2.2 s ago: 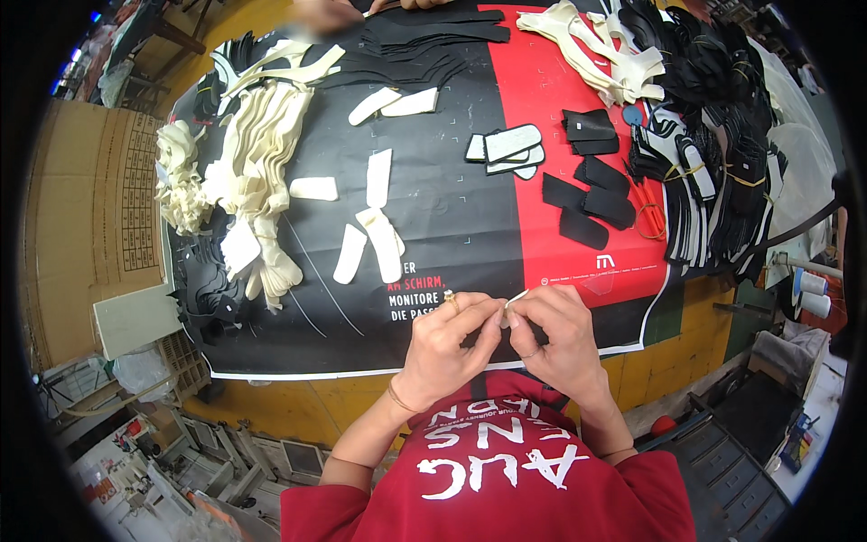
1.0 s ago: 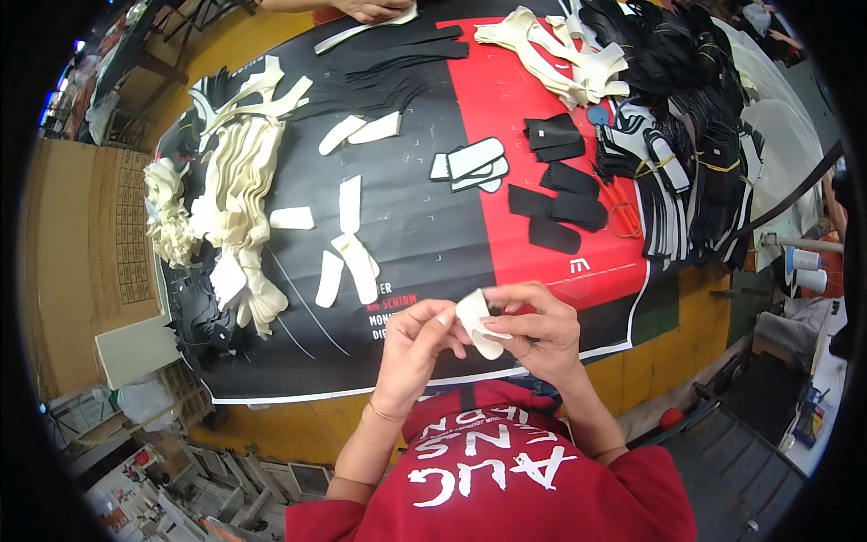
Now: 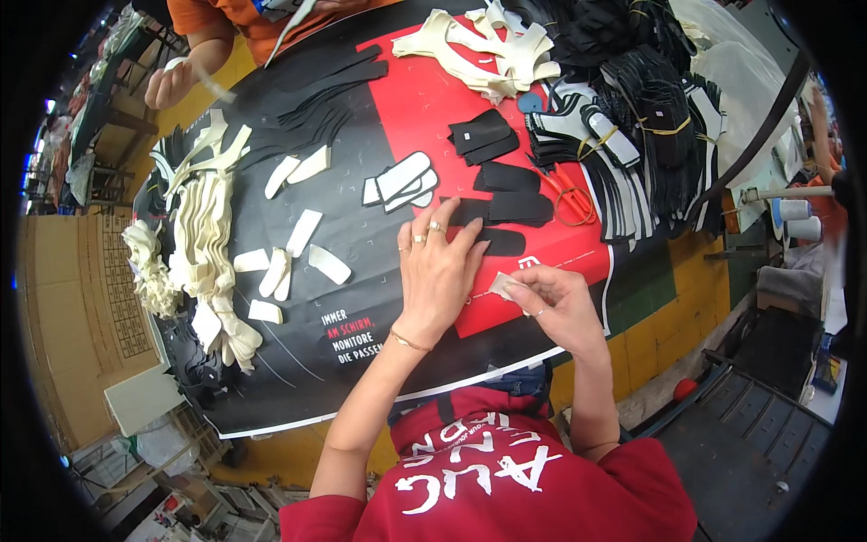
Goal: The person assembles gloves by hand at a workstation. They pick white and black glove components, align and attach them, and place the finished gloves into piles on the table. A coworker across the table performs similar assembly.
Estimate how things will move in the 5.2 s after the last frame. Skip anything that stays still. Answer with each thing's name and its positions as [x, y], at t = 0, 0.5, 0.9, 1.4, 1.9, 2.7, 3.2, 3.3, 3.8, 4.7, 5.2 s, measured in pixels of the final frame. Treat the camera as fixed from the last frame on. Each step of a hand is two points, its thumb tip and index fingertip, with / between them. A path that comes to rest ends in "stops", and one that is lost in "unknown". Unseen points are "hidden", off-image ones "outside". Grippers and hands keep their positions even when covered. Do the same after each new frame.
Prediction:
white glove patch: [508, 287] [473, 288] [452, 291] [441, 291] [440, 290] [437, 290] [432, 290] [432, 291] [431, 290] [425, 292] hidden
black glove piece: [499, 243] [414, 284] [409, 300] [410, 297] [412, 295] [415, 291] [428, 293] [428, 293] [428, 292] [425, 295] [458, 331]
black glove piece: [469, 213] [453, 196] stops
left hand: [478, 247]/[475, 220] [418, 302]/[404, 277] [415, 321]/[397, 300] unknown
right hand: [509, 287]/[504, 282] [463, 283]/[463, 281] [436, 287]/[434, 278] [422, 286]/[423, 262] [424, 287]/[428, 260] [421, 287]/[432, 254] [450, 278]/[472, 254] [449, 276]/[472, 255] [450, 274]/[472, 256] [417, 337]/[423, 284] [474, 321]/[461, 317]

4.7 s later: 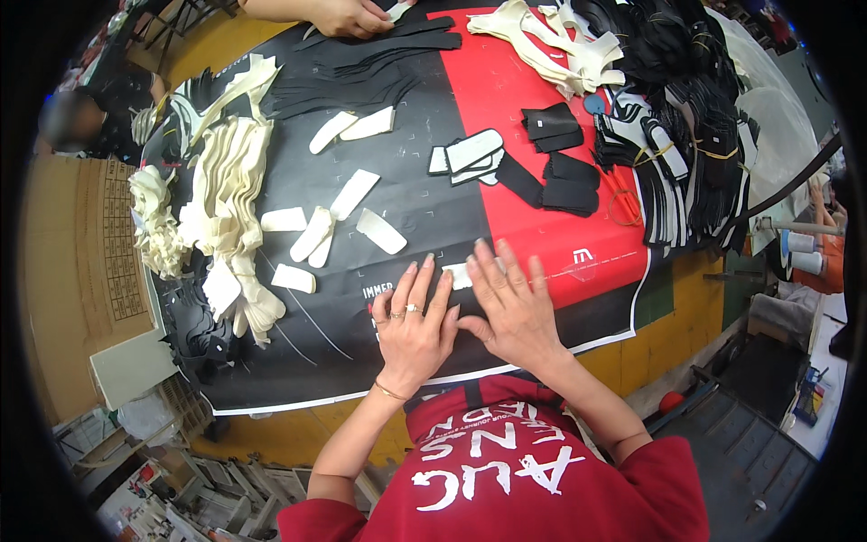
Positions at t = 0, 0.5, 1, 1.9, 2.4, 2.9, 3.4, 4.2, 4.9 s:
white glove patch: [471, 274] hidden hidden [465, 143] stops
black glove piece: [473, 276] [513, 315] [498, 312] [466, 149] stops
white glove patch: [381, 232] [381, 232] [381, 232] [379, 230] [514, 316] [555, 278] [531, 286] [495, 264] [494, 264]
black glove piece: [519, 179] [519, 179] [519, 179] [519, 179] [519, 179] [519, 200] [496, 256] [482, 264] [481, 263]
left hand: [449, 308]/[444, 274] [432, 325]/[432, 298] [492, 333]/[493, 301] [351, 255]/[342, 233] [471, 197]/[469, 168] [499, 201]/[492, 189] [478, 306]/[476, 264] [467, 315]/[469, 271] [463, 312]/[469, 266]
right hand: [458, 320]/[469, 265] [529, 306]/[515, 301] [508, 297]/[496, 296] [387, 231]/[392, 201] [511, 311]/[501, 300] [553, 274]/[538, 265] [522, 280]/[516, 274] [488, 257]/[495, 233] [484, 258]/[493, 227]

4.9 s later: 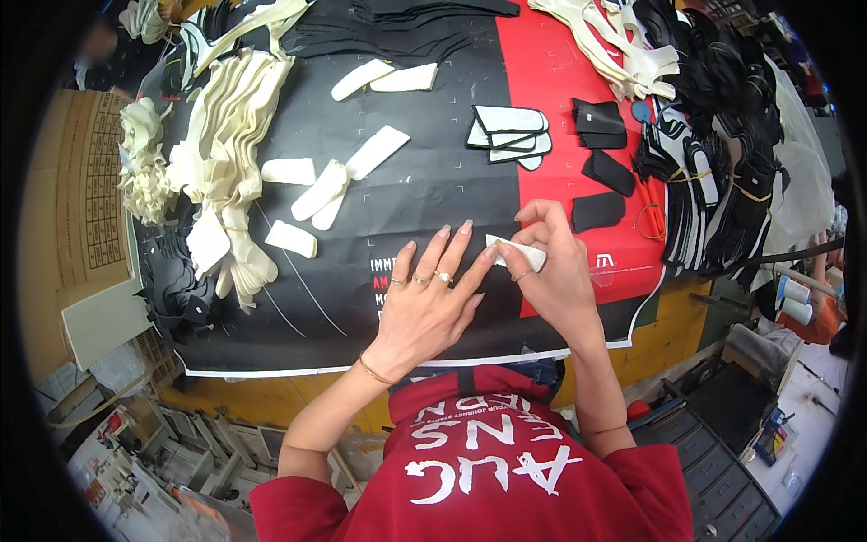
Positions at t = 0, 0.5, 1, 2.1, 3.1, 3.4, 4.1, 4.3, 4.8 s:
white glove patch: [515, 253] [511, 251] [508, 248] [508, 240] [522, 158] stops
black glove piece: [500, 249] [513, 253] [511, 250] [511, 243] [524, 161] stops
thin stack of white patches: [291, 238] [291, 238] [291, 238] [291, 238] [291, 238] [291, 238] [299, 238] [388, 288] [414, 292]
left hand: [471, 297]/[488, 250] [467, 294]/[484, 249] [463, 293]/[480, 248] [511, 304]/[519, 245] [392, 144]/[383, 127] [410, 166]/[388, 132] [315, 250]/[312, 245] [381, 293]/[382, 285] [382, 297]/[388, 291]
right hand: [505, 245]/[521, 215] [534, 251]/[558, 223] [532, 243]/[556, 227] [525, 255]/[543, 231] [533, 172]/[557, 142] [498, 231]/[510, 198] [479, 280]/[487, 254] [423, 311]/[418, 277] [442, 286]/[422, 280]

